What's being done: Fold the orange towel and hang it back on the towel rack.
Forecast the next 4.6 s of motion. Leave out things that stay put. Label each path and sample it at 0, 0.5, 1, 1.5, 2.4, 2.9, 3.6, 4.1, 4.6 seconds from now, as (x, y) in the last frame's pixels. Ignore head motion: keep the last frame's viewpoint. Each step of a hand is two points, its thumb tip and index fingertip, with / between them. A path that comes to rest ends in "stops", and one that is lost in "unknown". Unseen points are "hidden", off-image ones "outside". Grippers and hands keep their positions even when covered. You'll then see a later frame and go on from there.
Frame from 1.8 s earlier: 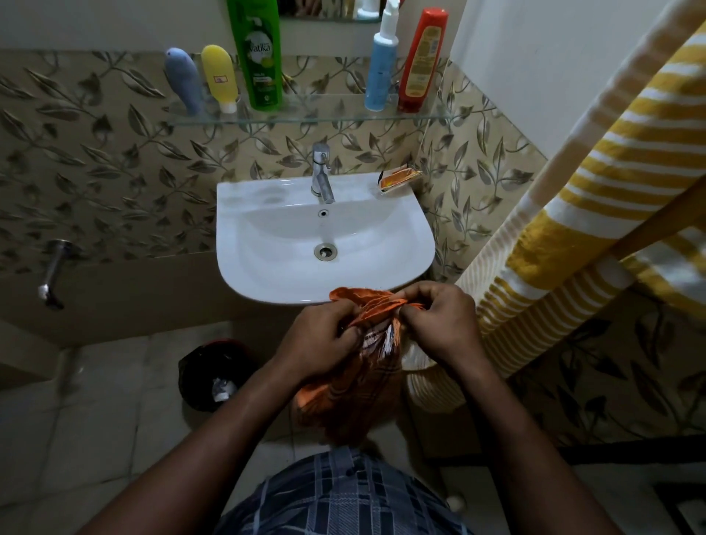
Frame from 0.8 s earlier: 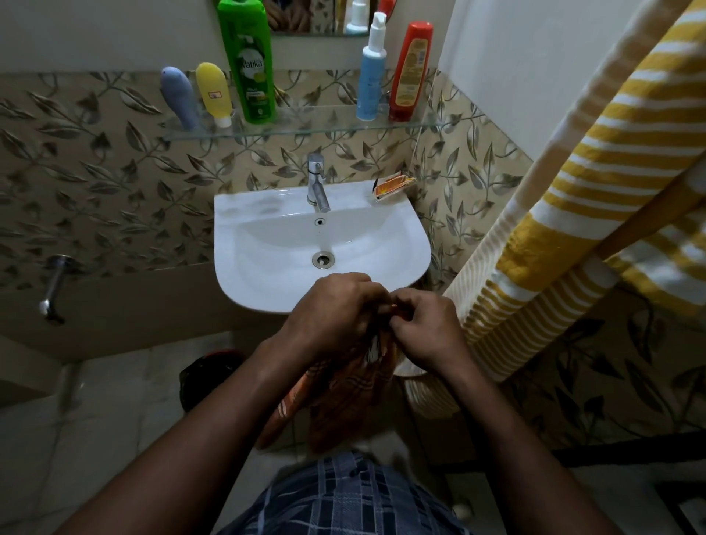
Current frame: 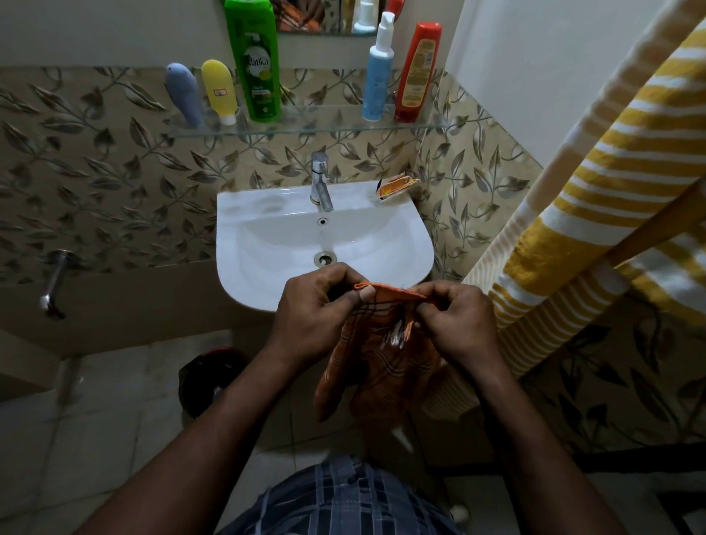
orange plaid towel: (377, 353) (351, 356) (351, 392) (369, 388) (360, 392) (362, 386) (354, 397) (360, 386) (347, 364)
left hand: (367, 290)/(366, 295) (348, 275)/(349, 283) (372, 307)/(374, 309) (372, 316)/(378, 308) (378, 315)/(379, 309) (377, 314)/(374, 309) (377, 312)/(375, 311) (381, 315)/(368, 305) (343, 287)/(345, 290)
right hand: (419, 307)/(404, 297) (419, 316)/(420, 294) (391, 327)/(394, 316) (394, 322)/(398, 314) (394, 321)/(403, 315) (393, 318)/(398, 318) (390, 315)/(398, 317) (380, 325)/(389, 318) (380, 311)/(387, 299)

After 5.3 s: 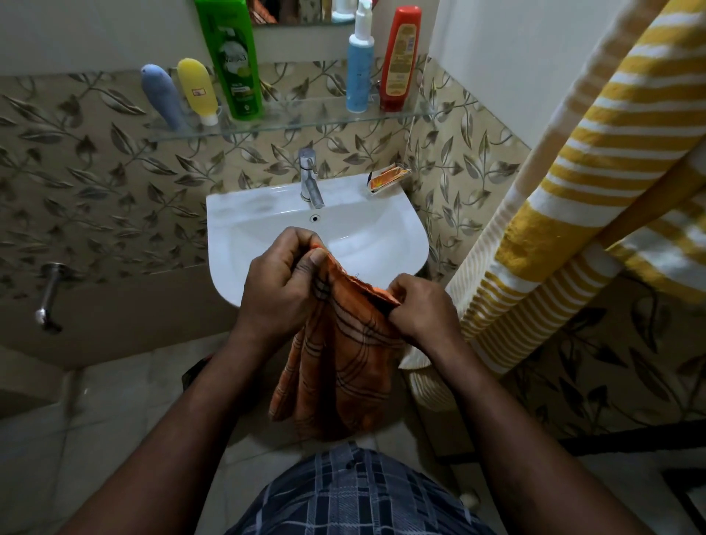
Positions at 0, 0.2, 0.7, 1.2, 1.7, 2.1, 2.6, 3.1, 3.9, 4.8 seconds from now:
orange plaid towel: (340, 351) (343, 346) (324, 319) (341, 331) (338, 319) (349, 319) (377, 326) (380, 315) (384, 322) (385, 323)
left hand: (318, 249)/(322, 255) (281, 254)/(285, 258) (235, 237)/(237, 243) (245, 242)/(249, 247) (274, 211)/(281, 220) (280, 197)/(285, 204) (294, 205)/(297, 209) (300, 195)/(303, 206) (295, 219)/(300, 227) (301, 224)/(304, 232)
right hand: (393, 308)/(390, 300) (417, 307)/(412, 299) (436, 315)/(432, 309) (448, 312)/(446, 305) (447, 347)/(435, 350) (439, 346)/(452, 347) (467, 337)/(482, 340) (491, 313)/(501, 327) (489, 305)/(495, 320) (504, 294)/(509, 308)

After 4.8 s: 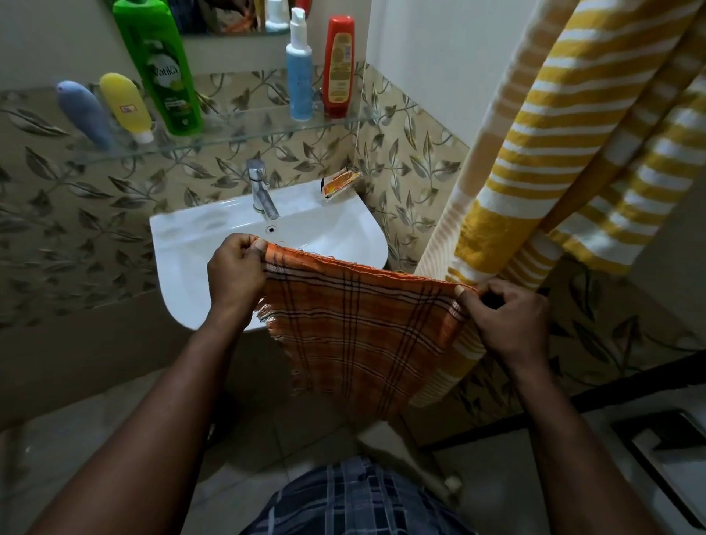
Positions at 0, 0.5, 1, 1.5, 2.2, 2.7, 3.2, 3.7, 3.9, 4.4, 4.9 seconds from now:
orange plaid towel: (355, 329) (344, 323) (342, 341) (338, 347) (358, 374) (361, 346) (363, 335) (362, 357) (361, 352) (352, 368) (349, 368)
left hand: (258, 239)/(263, 246) (238, 236)/(242, 242) (242, 259)/(244, 265) (259, 268)/(263, 282) (338, 307)/(341, 311) (352, 318)/(354, 318) (353, 318)/(354, 317) (354, 320)/(350, 320) (357, 322)/(354, 313) (352, 313)/(350, 305) (345, 310)/(348, 301)
right hand: (462, 286)/(468, 299) (458, 290)/(463, 297) (447, 294)/(449, 308) (448, 296)/(447, 309) (374, 321)/(386, 318) (367, 329)/(382, 324) (364, 324)/(378, 322) (365, 323)/(377, 322) (368, 323)/(379, 321) (362, 319)/(380, 316) (362, 313)/(381, 313)

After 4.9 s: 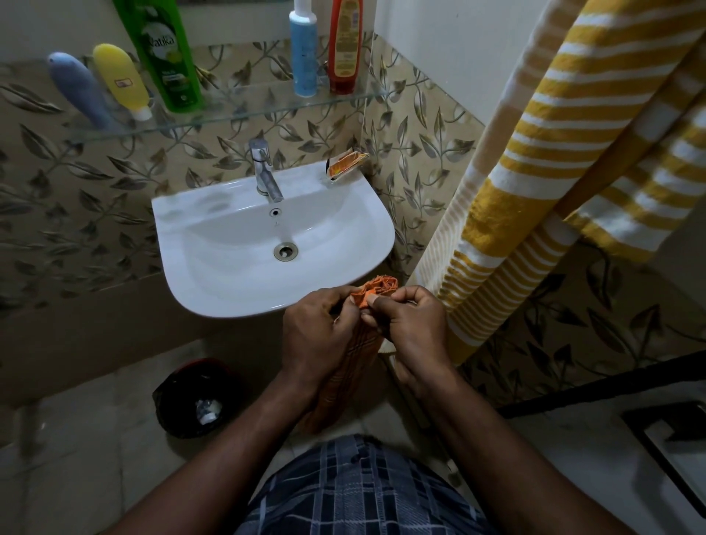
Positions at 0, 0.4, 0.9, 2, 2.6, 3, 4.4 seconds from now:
orange plaid towel: (355, 355) (356, 346) (357, 354) (352, 354) (333, 350) (331, 334) (322, 331)
left hand: (351, 296)/(355, 286) (352, 296)/(354, 289) (351, 297)/(350, 294) (346, 301)/(350, 293) (334, 277)/(334, 274) (304, 270)/(304, 268) (299, 259)/(301, 255)
right hand: (368, 300)/(388, 299) (367, 297)/(386, 298) (362, 292)/(383, 299) (374, 314)/(374, 304) (372, 315)/(374, 293) (382, 314)/(385, 296) (374, 310)/(375, 287)

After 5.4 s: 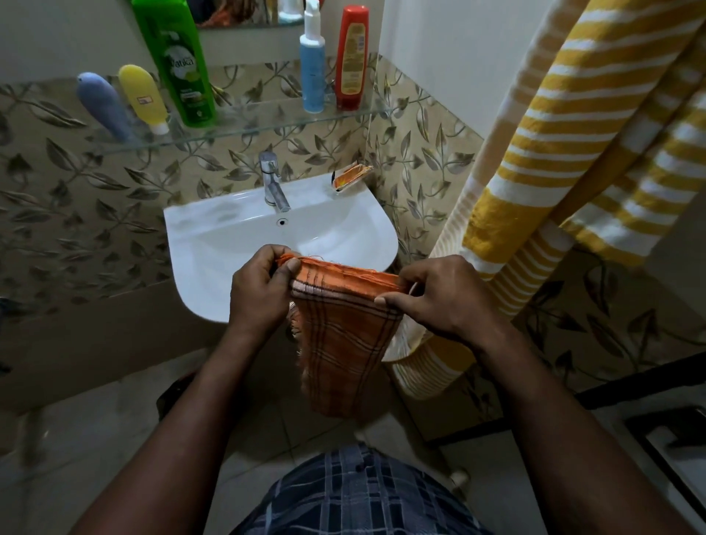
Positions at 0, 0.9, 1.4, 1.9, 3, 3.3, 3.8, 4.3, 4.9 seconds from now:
orange plaid towel: (340, 333) (349, 297) (327, 193) (346, 27) outside outside outside outside outside
left hand: (294, 261)/(296, 263) (296, 203)/(301, 203) outside outside outside outside outside outside outside
right hand: (376, 297)/(401, 296) (398, 247)/(422, 239) outside outside outside outside outside outside outside

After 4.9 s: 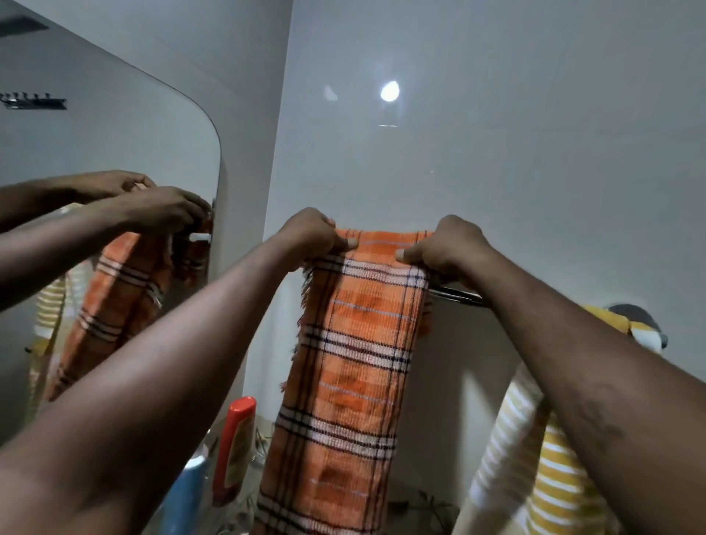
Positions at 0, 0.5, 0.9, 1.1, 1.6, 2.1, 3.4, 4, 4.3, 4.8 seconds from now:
orange plaid towel: (351, 375) (354, 380) (346, 397) (351, 394) (319, 391) (339, 368) (322, 374) (332, 374) (341, 376) (340, 381)
left hand: (367, 245)/(341, 247) (351, 252)/(327, 233) (346, 252)/(307, 242) (338, 273)/(316, 281) (332, 248)/(310, 252) (321, 284)/(299, 256) (324, 261)/(303, 241) (320, 293)/(298, 272) (331, 332)/(302, 304) (325, 394)/(328, 385)
right hand: (392, 256)/(422, 253) (398, 258)/(424, 283) (408, 303)/(428, 311) (393, 309)/(412, 317) (379, 281)/(415, 269) (370, 284)/(390, 268) (393, 252)/(400, 262) (359, 297)/(389, 275) (367, 287)/(388, 258) (347, 404)/(364, 399)

